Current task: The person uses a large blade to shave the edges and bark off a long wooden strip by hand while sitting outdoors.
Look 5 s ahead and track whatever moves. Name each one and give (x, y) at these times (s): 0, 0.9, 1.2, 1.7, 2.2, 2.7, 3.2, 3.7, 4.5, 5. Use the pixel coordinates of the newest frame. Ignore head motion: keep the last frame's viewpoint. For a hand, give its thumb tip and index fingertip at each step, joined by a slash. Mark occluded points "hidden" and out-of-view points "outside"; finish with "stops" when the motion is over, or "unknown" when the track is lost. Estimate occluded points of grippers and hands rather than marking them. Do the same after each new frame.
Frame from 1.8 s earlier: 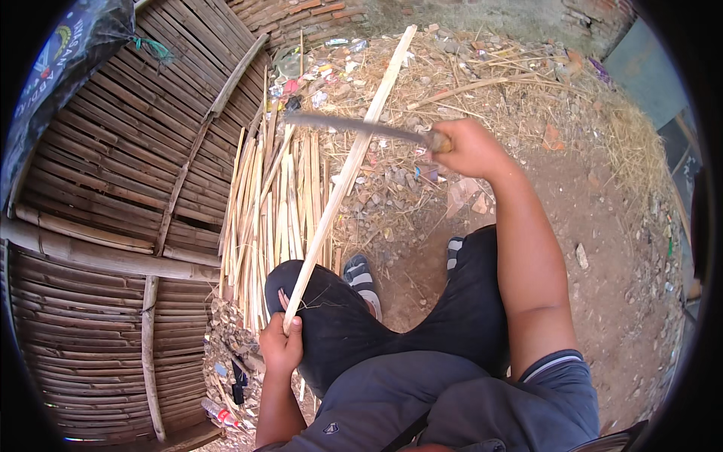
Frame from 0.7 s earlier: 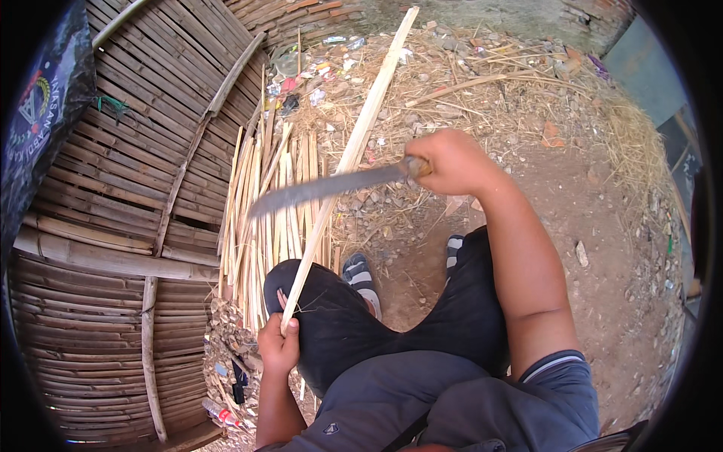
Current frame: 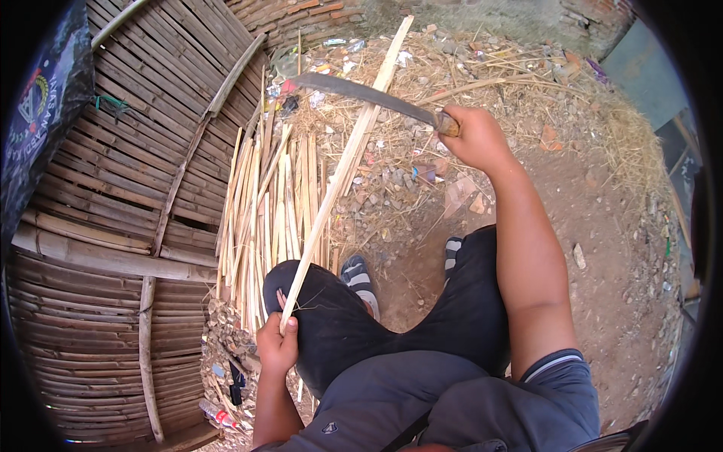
large machete with wooden handle: (377, 97) (326, 217) (361, 123) (325, 208) (322, 261) (333, 195) (365, 129) (354, 146) (338, 188) (364, 129)
long pale bamboo strip: (343, 168) (339, 175) (341, 178) (339, 177) (337, 180) (342, 183) (336, 179) (332, 175) (328, 175) (335, 177)
right hand: (439, 140)/(441, 129) (402, 198)/(397, 189) (421, 161)/(419, 150) (399, 201)/(395, 191) (389, 225)/(385, 217) (404, 203)/(400, 191) (425, 168)/(426, 155) (417, 183)/(415, 168) (410, 203)/(407, 187) (420, 174)/(421, 157)

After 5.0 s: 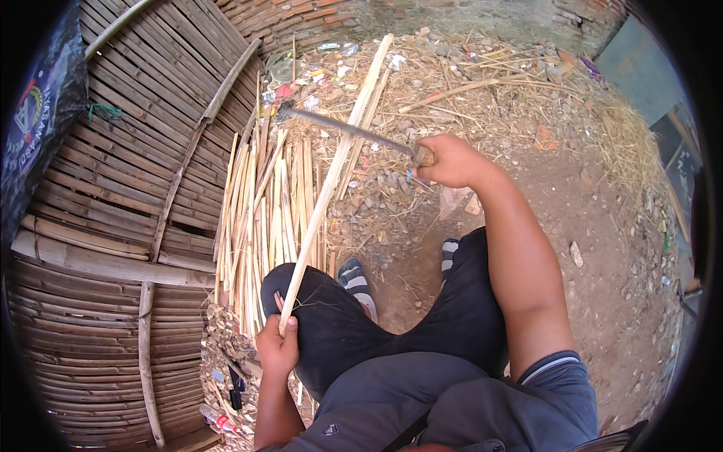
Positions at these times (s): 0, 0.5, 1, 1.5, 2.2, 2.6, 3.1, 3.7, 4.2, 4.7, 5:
large machete with wooden handle: (359, 132) (361, 124) (331, 215) (323, 216) (323, 243) (349, 159) (356, 134) (357, 137) (324, 237) (324, 224) (345, 155)
right hand: (415, 176)/(416, 159) (411, 179)/(416, 165) (393, 220)/(396, 201) (391, 225)/(390, 205) (392, 229)/(392, 215) (410, 191)/(408, 174) (411, 179)/(412, 166) (413, 179)/(414, 166) (395, 224)/(392, 213) (393, 225)/(391, 211) (407, 189)/(407, 176)

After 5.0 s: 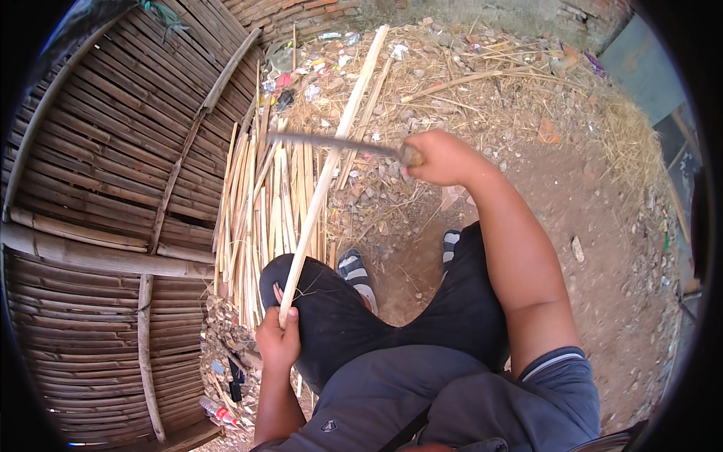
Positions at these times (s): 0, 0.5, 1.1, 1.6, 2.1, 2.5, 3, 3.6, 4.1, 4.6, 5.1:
large machete with wooden handle: (345, 144) (321, 247) (322, 232) (347, 152) (378, 95) (322, 232) (328, 181) (344, 150) (372, 103) (327, 212) (325, 212)
right hand: (408, 179)/(408, 165) (389, 231)/(386, 215) (393, 220)/(388, 208) (413, 180)/(413, 167) (426, 150)/(431, 139) (391, 221)/(389, 204) (398, 203)/(401, 183) (409, 184)/(414, 166) (422, 155)/(430, 144) (399, 210)/(400, 193) (397, 219)/(396, 200)

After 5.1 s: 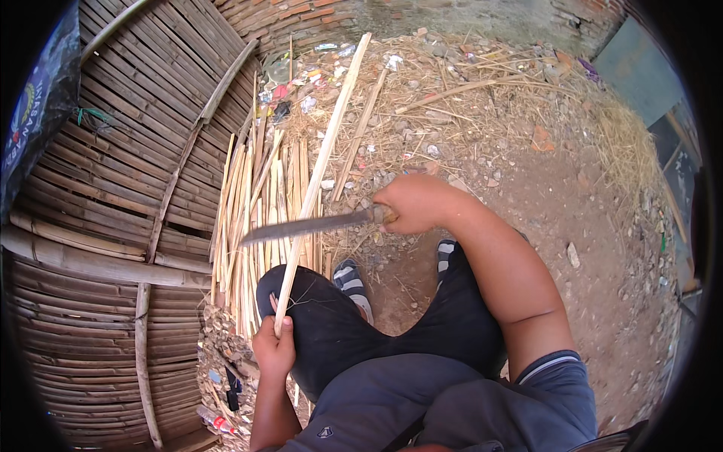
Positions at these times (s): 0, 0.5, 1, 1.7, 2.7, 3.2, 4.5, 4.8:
large machete with wooden handle: (319, 224) (354, 133) (354, 132) (357, 121) (320, 226) (365, 126) (375, 109) (323, 215)
long pale bamboo strip: (316, 180) (326, 183) (325, 181) (324, 183) (316, 178) (332, 187) (336, 184) (318, 182)
right hand: (389, 231)/(388, 212) (415, 175)/(420, 161) (411, 177)/(415, 163) (410, 173)/(413, 157) (391, 228)/(389, 207) (414, 175)/(420, 158) (419, 166)/(427, 152) (392, 221)/(394, 202)

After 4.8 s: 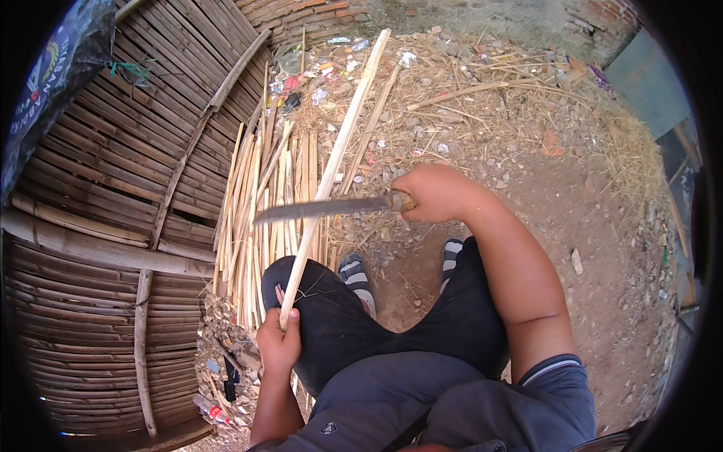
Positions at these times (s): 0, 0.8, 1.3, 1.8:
large machete with wooden handle: (334, 207) (329, 239) (334, 191) (372, 120)
right hand: (404, 217)/(407, 198) (403, 224)/(399, 207) (402, 212)/(403, 192) (422, 171)/(427, 156)

